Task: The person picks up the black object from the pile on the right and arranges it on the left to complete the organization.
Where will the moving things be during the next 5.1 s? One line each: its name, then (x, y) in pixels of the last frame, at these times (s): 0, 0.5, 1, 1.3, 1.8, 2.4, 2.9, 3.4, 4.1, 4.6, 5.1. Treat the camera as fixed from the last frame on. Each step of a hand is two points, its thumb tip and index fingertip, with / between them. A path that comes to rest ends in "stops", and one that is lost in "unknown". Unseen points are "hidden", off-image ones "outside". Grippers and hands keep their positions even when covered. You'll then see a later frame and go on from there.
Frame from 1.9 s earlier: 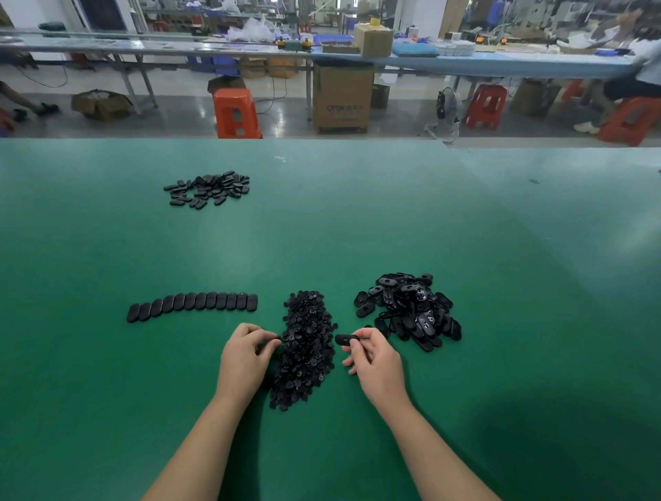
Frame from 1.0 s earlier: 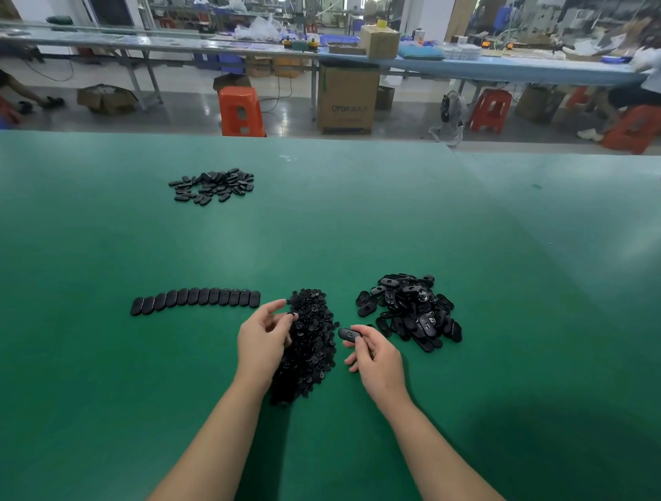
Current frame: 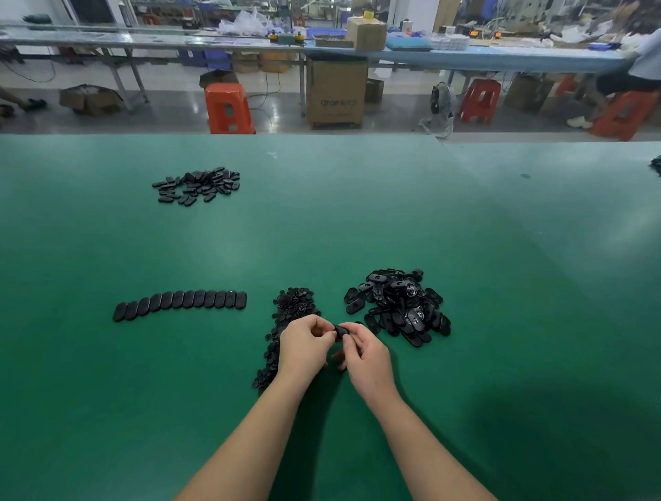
black oval plastic shell: (342, 332) (341, 329) (347, 331) (348, 330) (349, 330) (348, 331) (325, 320) (226, 334) (150, 330) stops
left hand: (331, 332)/(334, 332) (338, 329)/(334, 322) (341, 331)/(340, 331) (339, 330)/(340, 332) (341, 331)/(339, 335) (339, 332)/(339, 335) (320, 324)/(322, 312) (227, 345)/(220, 334) (160, 344)/(149, 330) (264, 326)/(265, 324) (263, 332)/(266, 328)

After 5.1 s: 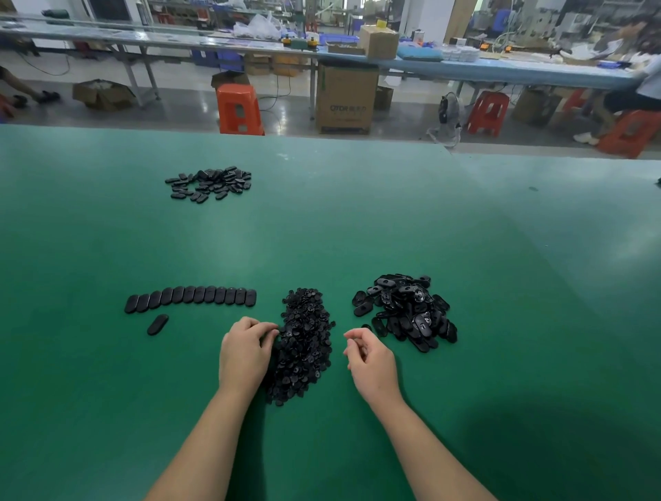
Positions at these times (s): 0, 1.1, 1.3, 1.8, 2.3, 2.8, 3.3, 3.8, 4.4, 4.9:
black oval plastic shell: (368, 329) (364, 329) (358, 337) (356, 326) (350, 332) stops
small black plastic insert: hidden hidden hidden hidden hidden (265, 326) (265, 324) (340, 328) (349, 334) hidden
left hand: (272, 330)/(274, 327) (269, 332)/(272, 331) (269, 332)/(272, 330) (268, 330)/(271, 333) (268, 330)/(270, 331) (262, 334)/(265, 320) (263, 328)/(268, 324) (333, 331)/(340, 327) (340, 335)/(346, 335) (351, 339)/(345, 338)
right hand: (350, 344)/(343, 341) (359, 340)/(366, 326) (358, 340)/(363, 330) (362, 327)/(356, 332) (353, 341)/(346, 337) (354, 342)/(355, 334) (354, 342)/(349, 335) (354, 344)/(349, 335) (353, 343)/(348, 334) (355, 340)/(351, 340)

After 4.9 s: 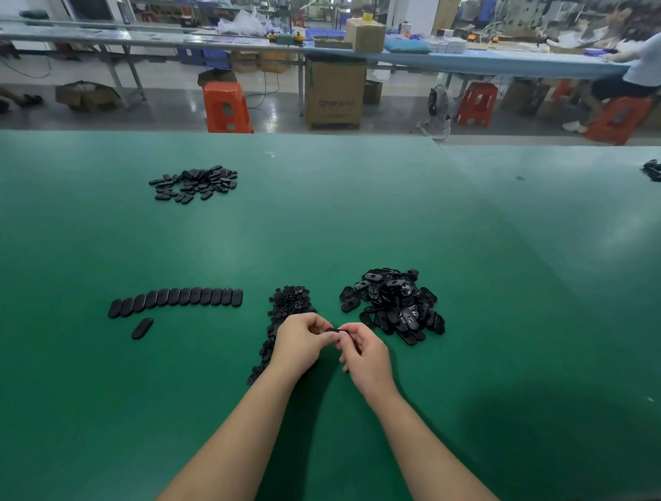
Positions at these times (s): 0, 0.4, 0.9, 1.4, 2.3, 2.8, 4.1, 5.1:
black oval plastic shell: (143, 329) (143, 329) (143, 329) (143, 329) (143, 329) (117, 333) stops
black oval plastic shell: (337, 331) (339, 330) (344, 329) (292, 312) (154, 329) (130, 331) stops
left hand: (338, 335)/(331, 334) (334, 334)/(333, 335) (338, 332)/(338, 333) (290, 318)/(289, 309) (153, 348)/(143, 336) (142, 346)/(127, 332) (256, 321)/(255, 325) (257, 320)/(255, 324)
right hand: (342, 335)/(337, 336) (342, 335)/(339, 336) (344, 332)/(342, 333) (345, 326)/(342, 325) (343, 328)/(338, 332) (343, 329)/(338, 331) (339, 334)/(334, 338) (347, 306)/(350, 296)

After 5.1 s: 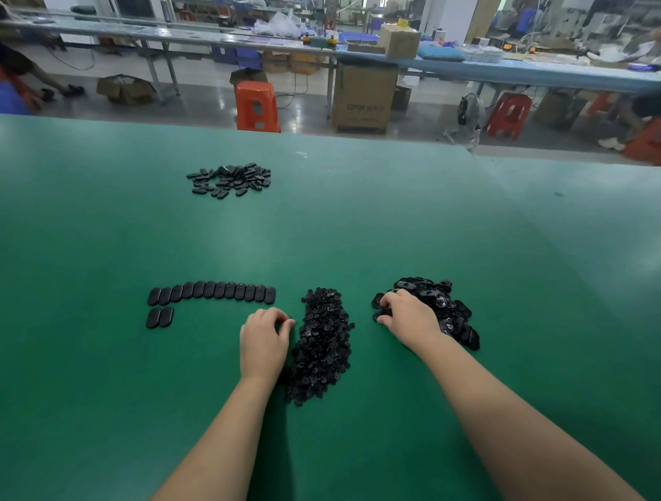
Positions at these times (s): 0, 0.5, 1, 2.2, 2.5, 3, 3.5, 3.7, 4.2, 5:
black oval plastic shell: (382, 313) (366, 325) (363, 340) (382, 332) (373, 338) (368, 331) (372, 331) stops
small black plastic insert: hidden hidden (284, 321) (284, 316) (288, 319) (344, 314) (366, 328) hidden hidden hidden
left hand: (290, 320)/(287, 324) (287, 320)/(288, 323) (281, 322)/(284, 313) (284, 320)/(285, 314) (285, 322)/(291, 320) (337, 319)/(343, 317) (359, 330)/(364, 332) (363, 331)/(367, 333) (369, 337)/(365, 331) (366, 332)/(368, 333)
right hand: (379, 314)/(382, 303) (375, 322)/(367, 321) (368, 338)/(363, 333) (372, 334)/(376, 330) (369, 336)/(366, 349) (375, 340)/(371, 328) (372, 339)/(366, 331) stops

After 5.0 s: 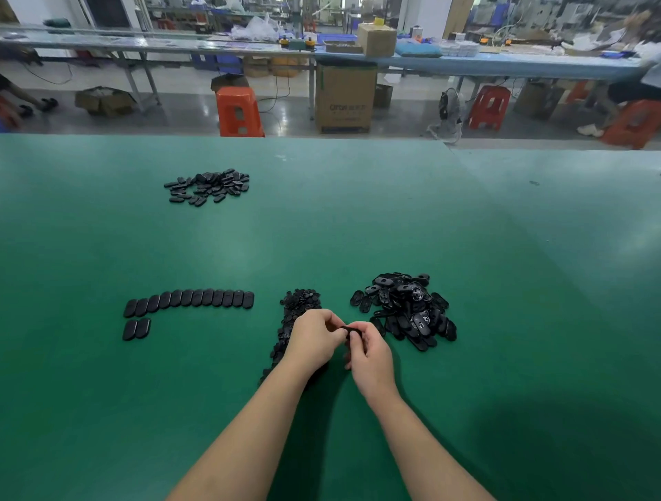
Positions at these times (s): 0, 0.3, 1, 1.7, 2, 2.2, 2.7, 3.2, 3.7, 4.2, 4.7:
black oval plastic shell: (352, 330) (352, 330) (350, 332) (349, 332) (351, 331) (353, 330) (347, 327) (203, 335) (182, 329) (157, 326) (154, 327)
left hand: (343, 330)/(344, 331) (344, 329)/(344, 329) (338, 335)/(345, 332) (339, 332)/(340, 331) (340, 330)/(340, 331) (343, 327)/(344, 328) (336, 324)/(343, 317) (206, 339)/(193, 336) (182, 346)/(180, 335) (168, 338)/(157, 325) (220, 327)/(219, 318)

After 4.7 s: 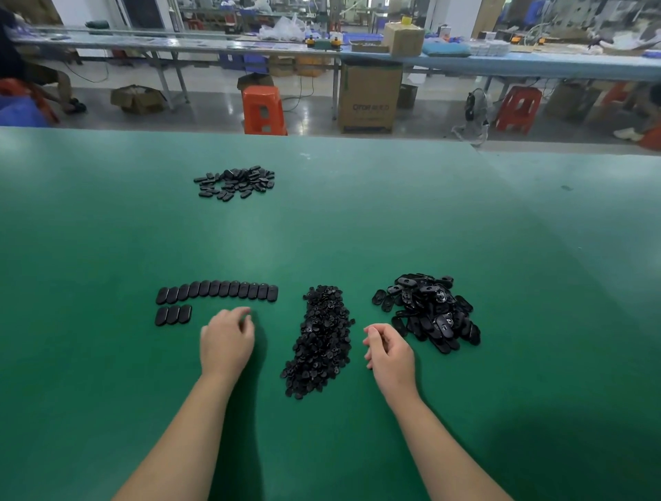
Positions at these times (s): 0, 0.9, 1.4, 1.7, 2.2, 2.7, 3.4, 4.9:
black oval plastic shell: (399, 326) (399, 326) (385, 332) (385, 337) (380, 327) (373, 333) (376, 333) (380, 333)
small black plastic insert: hidden hidden hidden hidden (300, 322) (295, 319) hidden (302, 308)
left hand: (245, 318)/(245, 310) (302, 316)/(300, 319) (295, 317)/(296, 320) (293, 317)/(294, 322) (295, 318)/(295, 324) (289, 316)/(291, 321) (284, 320)/(293, 314) (296, 311)/(301, 305)
right hand: (372, 331)/(363, 337) (358, 342)/(351, 337) (383, 341)/(379, 339) (386, 338)/(395, 322) (378, 327)/(381, 330) (379, 339)/(369, 328) (378, 337)/(375, 333) (374, 332)/(375, 333)

